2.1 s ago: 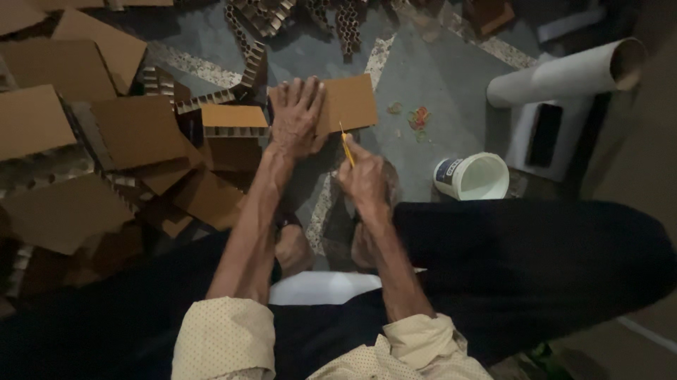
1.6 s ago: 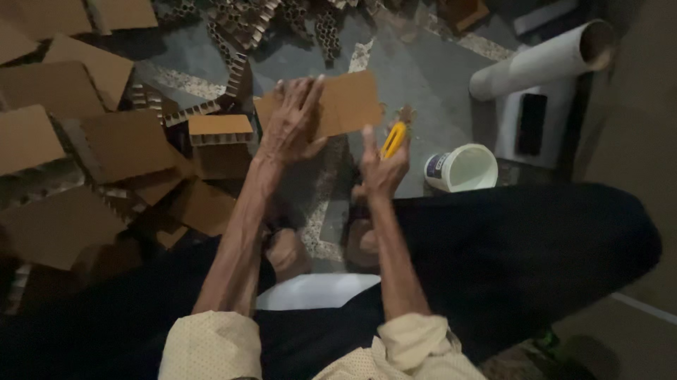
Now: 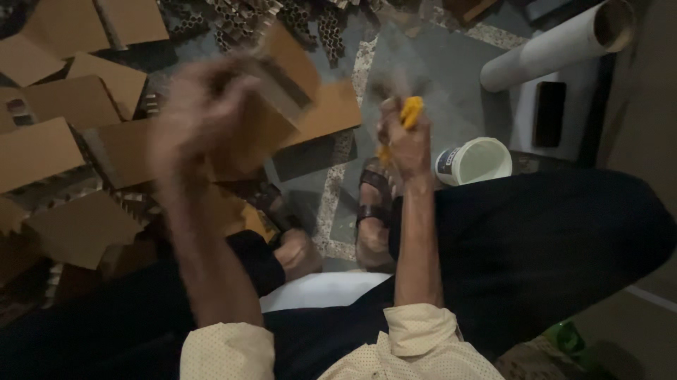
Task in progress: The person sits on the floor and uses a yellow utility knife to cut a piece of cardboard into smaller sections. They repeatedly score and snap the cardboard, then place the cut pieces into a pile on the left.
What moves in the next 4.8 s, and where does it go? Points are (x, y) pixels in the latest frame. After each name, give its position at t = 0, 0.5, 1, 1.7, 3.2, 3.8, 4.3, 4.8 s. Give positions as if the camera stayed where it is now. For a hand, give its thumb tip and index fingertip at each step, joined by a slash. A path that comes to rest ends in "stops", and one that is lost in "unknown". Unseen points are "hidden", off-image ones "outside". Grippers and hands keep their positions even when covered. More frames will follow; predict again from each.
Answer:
yellow utility knife: (402, 125) (363, 137) (314, 114) (308, 103) (320, 114) (314, 103) (317, 116) (324, 133)
brown honeycomb cardboard panel: (259, 106) (63, 141) stops
brown honeycomb cardboard panel: (323, 112) (323, 112) (303, 108) stops
left hand: (248, 89)/(244, 68) (64, 94)/(1, 68) (298, 129)/(285, 88) (296, 141)/(290, 97) (292, 142)/(307, 98) (298, 144)/(307, 100) stops
right hand: (382, 103)/(383, 91) (350, 131)/(351, 123) (314, 120)/(315, 96) (311, 116)/(314, 97) (323, 124)/(322, 96) (321, 115)/(318, 92) (326, 129)/(320, 107) (333, 149)/(327, 125)

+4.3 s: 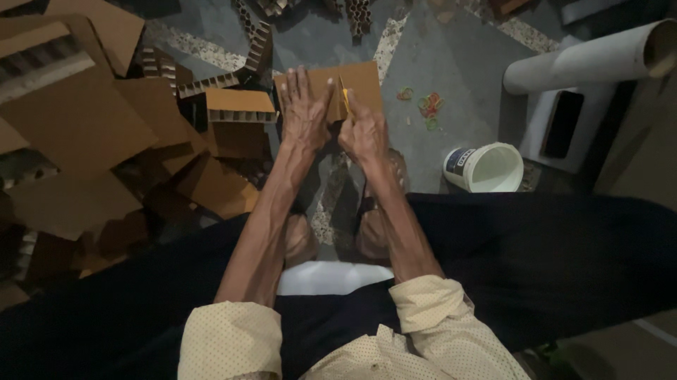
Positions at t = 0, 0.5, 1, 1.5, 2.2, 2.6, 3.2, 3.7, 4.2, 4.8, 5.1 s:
yellow utility knife: (346, 101) (349, 121) (352, 129) (360, 148) (349, 95) (347, 98) (350, 145) (408, 143) (390, 172) (421, 123) (446, 128)
brown honeycomb cardboard panel: (328, 93) (328, 94) (329, 91) (329, 92) (328, 94) (330, 95) (330, 90) (352, 97) (367, 128) (377, 140) (371, 145)
left hand: (324, 129)/(331, 79) (321, 130)/(330, 80) (323, 131)/(330, 80) (323, 132)/(332, 80) (321, 130)/(334, 80) (322, 127)/(333, 78) (320, 132)/(331, 79) (342, 128)/(341, 58) (380, 105)/(376, 92) (390, 95)/(375, 99) (386, 124)/(379, 98)
right hand: (353, 117)/(350, 92) (357, 139)/(354, 112) (356, 150)/(356, 123) (361, 158)/(362, 129) (351, 108)/(353, 79) (355, 112)/(355, 95) (348, 158)/(356, 133) (408, 113)/(409, 114) (407, 118)/(389, 113) (399, 108)/(409, 98) (455, 101)/(437, 115)

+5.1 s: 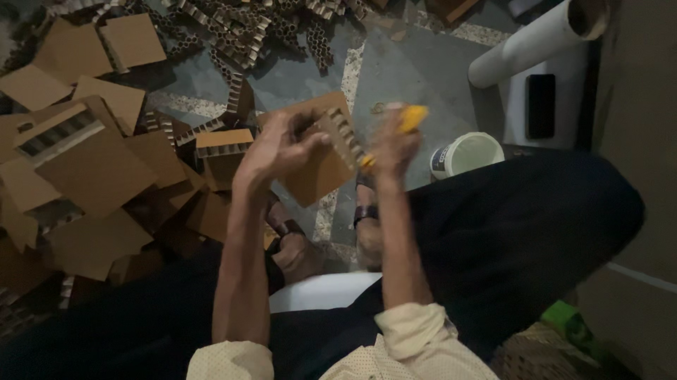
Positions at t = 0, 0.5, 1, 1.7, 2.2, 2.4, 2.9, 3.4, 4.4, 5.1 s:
yellow utility knife: (397, 132) (381, 123) (366, 99) (375, 121) (393, 148) (395, 148) (378, 139) (354, 144) (364, 137) (339, 135)
brown honeycomb cardboard panel: (315, 158) (115, 131) (47, 195) stops
brown honeycomb cardboard panel: (301, 114) (301, 114) (301, 114) (303, 87) (360, 110) (366, 112) (335, 125) (303, 110) (299, 121) (277, 130)
small honeycomb cardboard block: (224, 142) (224, 142) (224, 142) (224, 142) (224, 142) (224, 142) (224, 142) (211, 149) (191, 138) (191, 138)
left hand: (328, 138)/(324, 118) (94, 127)/(68, 108) (226, 117)/(196, 91) (296, 129)/(290, 104) (312, 153)/(288, 102) (293, 160)/(295, 113) (306, 121)/(316, 145) (264, 124)/(259, 130) (284, 133)/(273, 135) (287, 152)/(245, 117)
right hand: (397, 107)/(387, 122) (364, 109)/(364, 114) (362, 75)/(370, 53) (369, 96)/(370, 92) (403, 117)/(396, 124) (413, 116)/(399, 123) (371, 113)/(360, 122) (347, 123)/(350, 129) (345, 127)/(359, 131) (318, 138)/(336, 131)

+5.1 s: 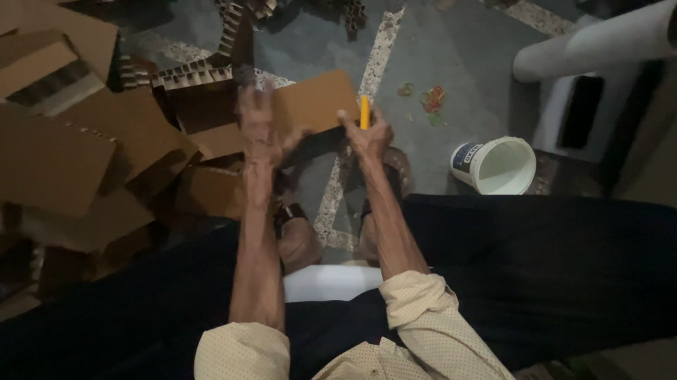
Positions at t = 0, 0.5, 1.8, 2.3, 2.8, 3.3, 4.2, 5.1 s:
yellow utility knife: (365, 113) (366, 114) (326, 127) (333, 158) (342, 163) (328, 115) stops
left hand: (307, 125)/(265, 79) (289, 144)/(278, 87) (307, 139)/(291, 78) (309, 144)/(291, 80) (307, 144)/(309, 90) (312, 141)/(309, 97) stops
right hand: (343, 114)/(362, 107) (355, 117)/(366, 104) (328, 126)/(326, 142) (332, 165)/(330, 143) (338, 166)/(346, 143) (331, 123)/(329, 97) stops

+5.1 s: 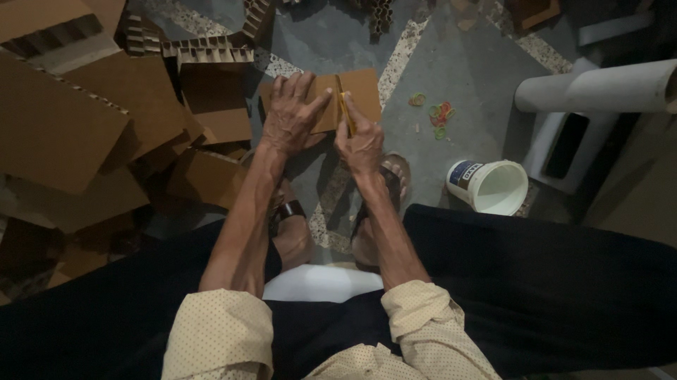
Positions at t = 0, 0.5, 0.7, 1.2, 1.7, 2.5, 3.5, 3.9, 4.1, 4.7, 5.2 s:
yellow utility knife: (344, 108) (343, 104) (341, 99) (343, 115) (347, 134) (354, 128) (343, 126) (347, 158) (391, 163) (378, 153) (375, 115)
brown honeycomb cardboard panel: (322, 102) (322, 104) (322, 103) (321, 105) (320, 102) (321, 108) (319, 105) (319, 104) (320, 107) (331, 120) (330, 129)
left hand: (321, 137)/(329, 91) (318, 139)/(330, 92) (321, 136)/(329, 93) (324, 136)/(328, 91) (323, 137)/(325, 91) (318, 124)/(327, 96) (326, 131)/(325, 95) (322, 127)/(324, 95) (323, 138)/(325, 88) (344, 95)/(337, 84) (352, 90)/(341, 92)
right hand: (346, 119)/(348, 92) (346, 115)/(344, 89) (346, 107)/(342, 83) (349, 126)/(344, 102) (352, 144)/(348, 121) (352, 133)/(356, 107) (349, 135)/(340, 124) (343, 167)/(348, 145) (377, 154)/(390, 149) (380, 115)/(371, 121) (361, 111)/(371, 100)

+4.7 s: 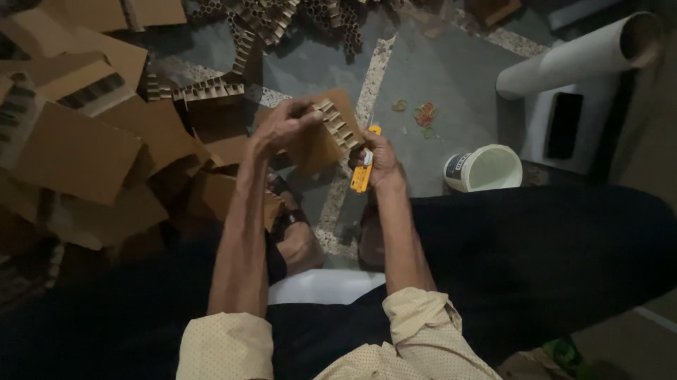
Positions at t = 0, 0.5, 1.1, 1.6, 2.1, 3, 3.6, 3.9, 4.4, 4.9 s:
yellow utility knife: (366, 160) (350, 125) (339, 128) (376, 142) (355, 88) (366, 141) (364, 122) (357, 122) (310, 120) (312, 118)
brown honeycomb cardboard panel: (319, 137) (317, 145) (311, 153) (309, 155) (310, 147) (182, 91) (169, 71) stops
left hand: (322, 112)/(317, 103) (327, 106)/(321, 110) (323, 135)/(321, 131) (311, 139)/(311, 127) (301, 144)/(293, 111) (179, 72)/(116, 47) (296, 152)/(281, 104) (296, 146)/(283, 103) (292, 144)/(282, 108) (289, 142)/(283, 109)
right hand: (361, 125)/(354, 132) (336, 123)/(345, 112) (326, 122)/(340, 126) (380, 110)/(366, 127) (357, 74)/(345, 36) (351, 128)/(355, 119) (338, 127)/(362, 115) (336, 127)/(351, 119) (313, 126)/(310, 109) (318, 119)/(311, 112)

